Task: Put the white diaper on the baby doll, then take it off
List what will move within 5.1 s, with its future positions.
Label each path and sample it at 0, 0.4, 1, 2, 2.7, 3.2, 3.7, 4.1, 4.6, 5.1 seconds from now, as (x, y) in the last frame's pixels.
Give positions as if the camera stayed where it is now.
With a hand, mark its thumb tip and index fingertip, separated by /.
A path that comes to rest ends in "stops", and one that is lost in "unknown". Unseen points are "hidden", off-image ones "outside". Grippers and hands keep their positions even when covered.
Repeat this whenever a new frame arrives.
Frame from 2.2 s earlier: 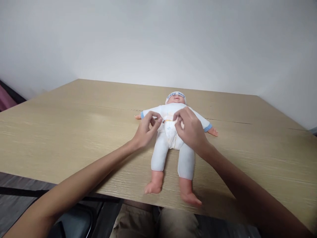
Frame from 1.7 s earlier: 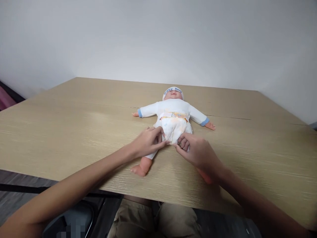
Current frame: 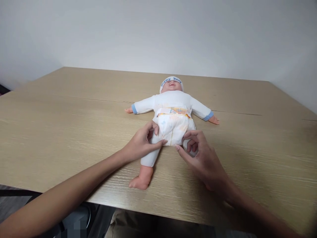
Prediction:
baby doll in white outfit: (172, 119) (172, 119) (172, 119) (172, 119) (173, 122) (173, 122) (224, 221) outside outside outside
white diaper: (173, 127) (172, 128) (172, 127) (172, 127) (173, 125) (174, 127) outside outside outside outside
left hand: (165, 141)/(156, 134) (166, 140)/(157, 130) (163, 134)/(162, 133) (162, 129)/(160, 132) (150, 111)/(146, 101) (154, 106)/(148, 102) (154, 217)/(129, 186) outside outside outside
right hand: (179, 145)/(185, 138) (183, 141)/(187, 140) (177, 140)/(179, 144) (179, 142)/(180, 144) (197, 118)/(203, 106) (192, 110)/(194, 106) (229, 149)/(222, 128) outside outside outside

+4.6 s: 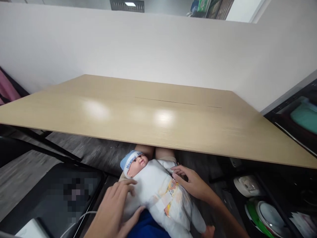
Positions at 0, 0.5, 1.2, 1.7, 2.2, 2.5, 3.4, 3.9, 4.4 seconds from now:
baby doll in white outfit: (158, 193) (160, 194) (157, 194) (158, 194) (151, 199) (147, 200) stops
white diaper: (173, 202) (176, 204) (184, 220) (185, 201) (185, 187) (184, 175) (168, 168) (168, 167) (172, 174)
left hand: (141, 206)/(138, 194) (172, 197)/(171, 195) (182, 206)/(185, 193) (188, 203)/(188, 188) (173, 207)/(179, 196) (174, 219)/(180, 206) outside/(183, 217) (178, 236)/(182, 214) (179, 236)/(182, 213)
right hand: (173, 174)/(170, 170) (177, 167)/(177, 173) (189, 209)/(193, 227) unknown

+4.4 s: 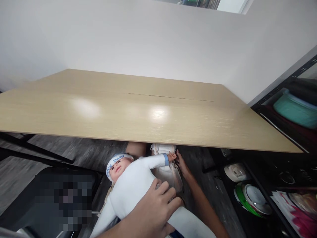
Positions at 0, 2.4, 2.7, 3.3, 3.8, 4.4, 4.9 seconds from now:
baby doll in white outfit: (143, 195) (142, 195) (142, 193) (142, 193) (141, 194) (139, 198) (162, 143)
left hand: (175, 226)/(177, 205) (175, 224)/(175, 205) (174, 224)/(174, 203) (174, 223)/(175, 203) (174, 223)/(180, 202) (112, 205)/(110, 182) (137, 128)/(137, 124)
right hand: (177, 148)/(173, 152) (160, 159)/(162, 146) (158, 153)/(160, 144) (168, 160)/(172, 146) (151, 165)/(146, 159) (165, 173)/(151, 158) (180, 126)/(186, 127)

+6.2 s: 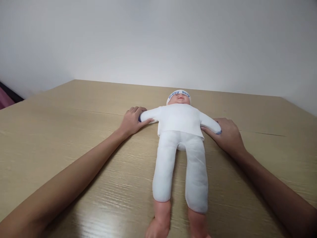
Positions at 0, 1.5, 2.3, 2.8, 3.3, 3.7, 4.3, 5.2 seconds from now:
baby doll in white outfit: (180, 136) (180, 138) (180, 138) (180, 138) (180, 138) (180, 138) (180, 138) (188, 126)
left hand: (153, 119)/(147, 112) outside unknown
right hand: (203, 126)/(208, 124) outside unknown

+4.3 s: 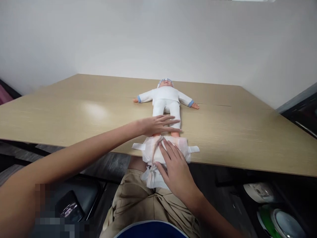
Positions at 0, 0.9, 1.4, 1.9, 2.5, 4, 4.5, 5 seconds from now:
baby doll in white outfit: (166, 104) (168, 91) (171, 87) (169, 87) (165, 97) (164, 103) stops
white diaper: (161, 161) (163, 154) (165, 126) (164, 124) (164, 119) (164, 108) (164, 104) (164, 107)
left hand: (158, 130)/(179, 131) (175, 104)/(183, 96) (177, 87)/(180, 79) (177, 85)/(179, 79) (170, 111)/(176, 101) (155, 102)/(155, 104) (160, 93)/(157, 96) (148, 83)/(150, 88)
right hand: (157, 161)/(157, 143) (158, 145)/(157, 131) (157, 115)/(158, 107) unknown

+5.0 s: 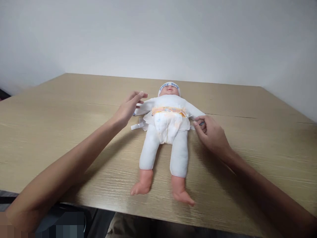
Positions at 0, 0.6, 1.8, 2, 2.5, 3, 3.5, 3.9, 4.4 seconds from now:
left hand: (144, 92)/(147, 97) (187, 123)/(183, 114) (183, 123)/(184, 111) (184, 123)/(183, 110) (186, 124)/(184, 111) (185, 123)/(184, 111) (157, 113)/(157, 107) (140, 122)/(137, 121) (142, 118)/(137, 117)
right hand: (194, 122)/(195, 120) (195, 125)/(203, 133) (178, 113)/(185, 116) (182, 110)/(187, 118) (184, 109)/(188, 118) (182, 122)/(180, 113) (189, 127)/(185, 116) (181, 129)/(178, 113) (159, 116)/(157, 114)

